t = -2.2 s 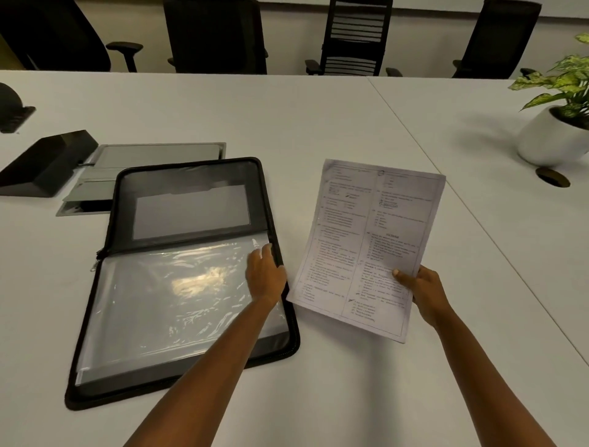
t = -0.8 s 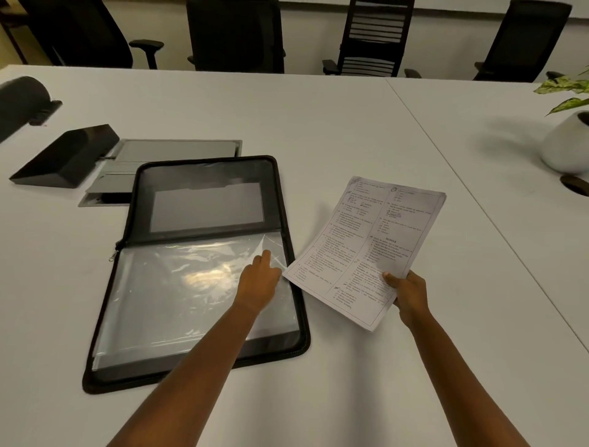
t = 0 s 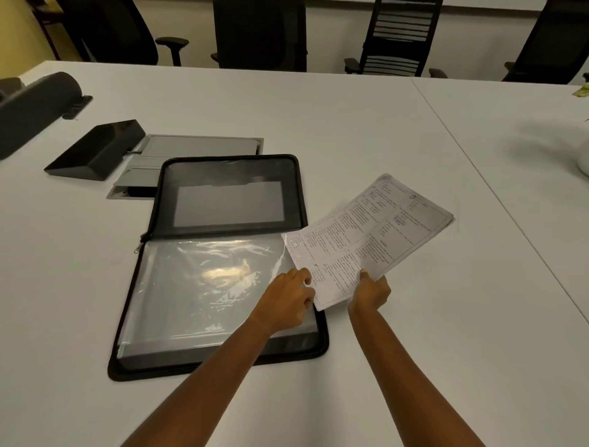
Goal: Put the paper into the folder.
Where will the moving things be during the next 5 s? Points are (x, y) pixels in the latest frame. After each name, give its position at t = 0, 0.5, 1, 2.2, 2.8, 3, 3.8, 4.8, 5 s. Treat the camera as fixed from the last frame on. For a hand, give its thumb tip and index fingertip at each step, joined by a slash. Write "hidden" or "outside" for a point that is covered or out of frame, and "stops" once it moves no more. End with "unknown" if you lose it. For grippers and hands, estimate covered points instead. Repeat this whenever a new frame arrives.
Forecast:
printed paper sheets: (364, 240) (353, 261) (350, 265) (330, 272) (300, 275) (291, 276) (224, 280) (209, 284) (221, 288)
left hand: (313, 298)/(314, 291) (318, 305)/(317, 294) (316, 309)/(319, 299) (314, 308)/(297, 279) (265, 291)/(249, 270) (211, 292)/(197, 282) (146, 289)/(142, 290) (160, 291)/(149, 282) (174, 305)/(165, 295)
right hand: (360, 273)/(369, 268) (345, 287)/(349, 282) (318, 296)/(325, 292) (396, 306)/(403, 288) (367, 288)/(370, 277) (359, 280)/(351, 280) (303, 278)/(297, 289) (277, 283)/(295, 262) (265, 286)/(280, 269)

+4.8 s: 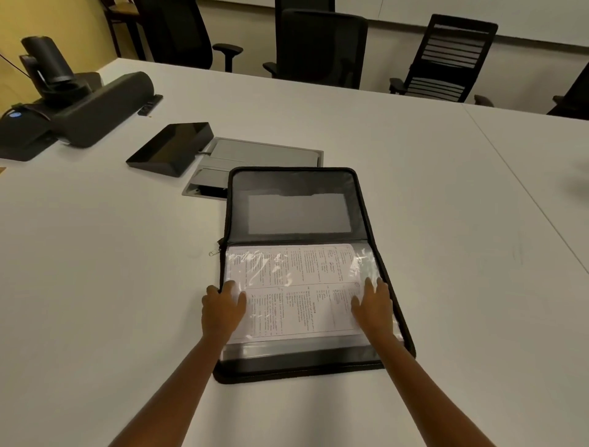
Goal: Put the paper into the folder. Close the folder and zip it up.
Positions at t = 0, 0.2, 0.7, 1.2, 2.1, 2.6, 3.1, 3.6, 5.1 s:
printed paper sheets: (294, 289) (307, 295) (336, 295) (335, 295) (362, 291) (363, 292) (356, 296) (356, 296) hidden
blue and black zip folder: (302, 260) (307, 262) (319, 264) (319, 264) (314, 278) (316, 278) (314, 279) (299, 287) (376, 291)
left hand: (243, 290)/(230, 280) (256, 305)/(245, 294) (275, 304)/(270, 290) (250, 284)/(254, 261) (285, 321)/(284, 329) (231, 254)/(224, 230) (193, 263)/(186, 258) (171, 287)/(163, 286) (325, 313)/(314, 305)
right hand: (353, 296)/(369, 277) (342, 297)/(354, 282) (299, 305)/(315, 283) (275, 327)/(298, 285) (345, 369)/(337, 312) (334, 327)/(353, 293) (330, 331)/(350, 295) (321, 340)/(338, 298) (433, 311)/(441, 306)

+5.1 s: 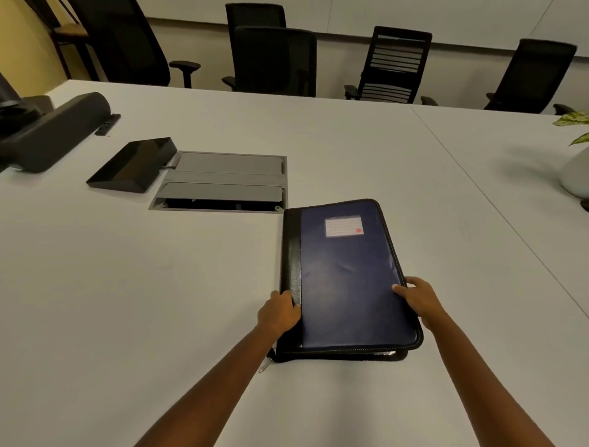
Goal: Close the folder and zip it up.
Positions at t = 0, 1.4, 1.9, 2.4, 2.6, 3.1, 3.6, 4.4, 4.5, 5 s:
blue and black zip folder: (342, 277) (316, 274) (316, 274) (313, 275) (314, 275) (316, 274) stops
left hand: (298, 303)/(288, 298) (271, 308)/(262, 302) (250, 348)/(259, 336) (253, 352)/(257, 339) (254, 352)/(254, 343) (253, 346)/(251, 345) (250, 346)/(250, 343) (328, 340)/(326, 308) (330, 338)/(330, 306) (310, 346)/(316, 316)
right hand: (393, 287)/(400, 282) (351, 299)/(369, 284) (308, 330)/(317, 319) (254, 362)/(269, 362) (252, 365)/(267, 364) (271, 374)/(276, 371) (315, 360)/(319, 366) (342, 348)/(347, 349) (341, 347)/(347, 349) (373, 349)/(380, 357)

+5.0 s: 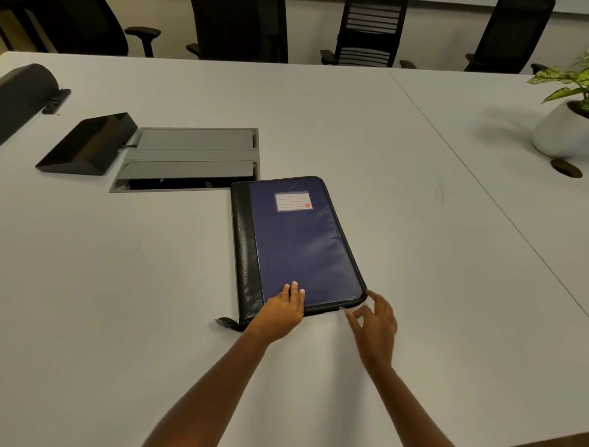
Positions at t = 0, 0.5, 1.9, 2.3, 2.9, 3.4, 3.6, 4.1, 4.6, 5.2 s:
blue and black zip folder: (293, 247) (286, 246) (256, 255) (248, 256) (238, 261) (227, 270) (228, 271) (224, 268) (220, 274) (219, 277)
left hand: (286, 319)/(291, 290) (257, 333)/(273, 305) (314, 294)/(295, 258) (301, 298)/(288, 263) (277, 307)/(263, 293) (275, 290)/(266, 261) (275, 290)/(267, 262) (255, 326)/(251, 293) (272, 295)/(256, 292) (260, 316)/(270, 287)
right hand: (347, 316)/(353, 323) (358, 292)/(363, 296) (318, 290)/(318, 291) (316, 261)/(317, 263) (301, 266)/(300, 269) (282, 287)/(285, 283) (298, 275)/(298, 274) (332, 252)/(328, 258) (319, 281)/(320, 288) (328, 271)/(327, 275)

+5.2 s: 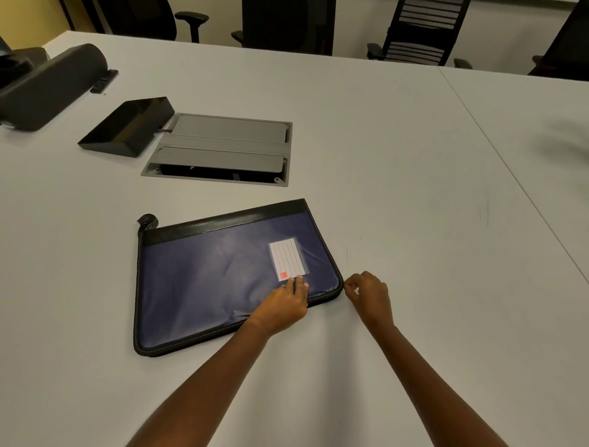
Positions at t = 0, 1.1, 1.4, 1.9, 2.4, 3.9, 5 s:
blue and black zip folder: (235, 275) (214, 279) stops
left hand: (272, 321)/(285, 292) (295, 277)/(283, 277) (294, 280)/(284, 276) (322, 275)/(291, 244) (320, 272)/(293, 240) (265, 256)/(251, 212) (229, 252)/(222, 228)
right hand: (349, 285)/(347, 288) (319, 302)/(318, 299) (322, 299)/(322, 298) (321, 300)/(322, 301) (323, 274)/(322, 274) (310, 222)/(308, 224) (306, 251)/(308, 251)

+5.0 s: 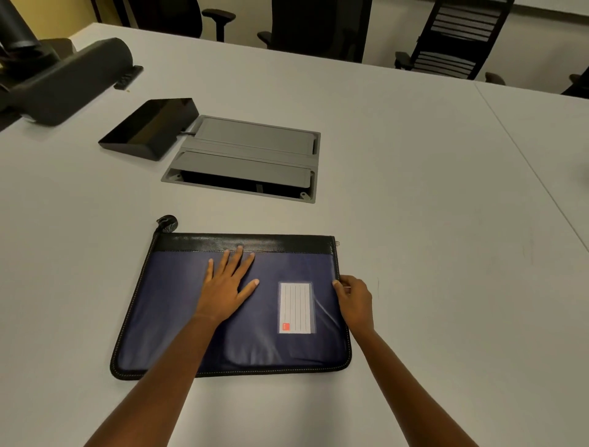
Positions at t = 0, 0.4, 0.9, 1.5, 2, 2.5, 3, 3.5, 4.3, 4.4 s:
blue and black zip folder: (237, 302) (238, 302) (249, 302) (285, 294) (286, 293) (291, 300) (310, 314) (314, 316) (266, 287) (265, 286)
left hand: (256, 282)/(246, 247) (193, 285)/(168, 260) (163, 282)/(138, 273) (209, 308)/(194, 289) (240, 263)/(231, 237) (240, 257)/(225, 248) (249, 268)/(244, 274) (269, 267)/(258, 258) (212, 261)/(205, 275) (212, 262)/(204, 276)
right hand: (336, 280)/(336, 278) (344, 303)/(342, 305) (354, 298)/(348, 296) (363, 269)/(372, 258) (331, 308)/(361, 294) (343, 308)/(376, 294) (379, 313)/(407, 313) (374, 334)/(386, 330) (329, 276)/(337, 269) (329, 276)/(337, 270)

